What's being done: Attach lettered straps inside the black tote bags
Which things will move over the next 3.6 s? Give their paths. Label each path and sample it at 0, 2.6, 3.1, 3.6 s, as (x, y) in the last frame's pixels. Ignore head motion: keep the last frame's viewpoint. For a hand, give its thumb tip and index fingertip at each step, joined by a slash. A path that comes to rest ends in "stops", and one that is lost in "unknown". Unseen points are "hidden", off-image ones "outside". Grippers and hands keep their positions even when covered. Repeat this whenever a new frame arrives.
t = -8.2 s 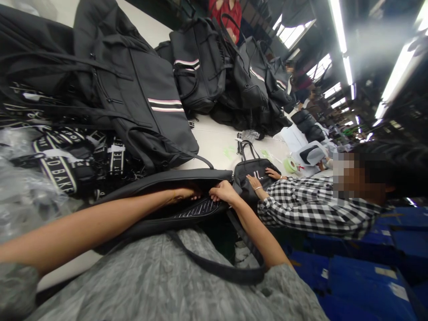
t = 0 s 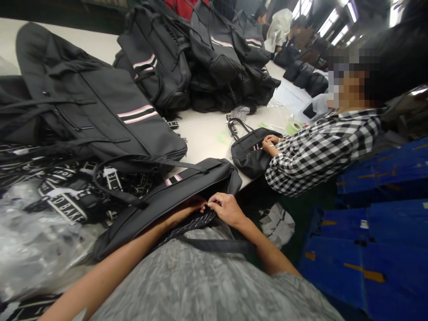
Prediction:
black tote bag with pink and white stripe: (171, 200) (215, 166) (219, 158) (182, 187)
right hand: (209, 203)/(208, 206) (274, 133)/(274, 130) (231, 159)/(228, 158) (206, 193)/(208, 197)

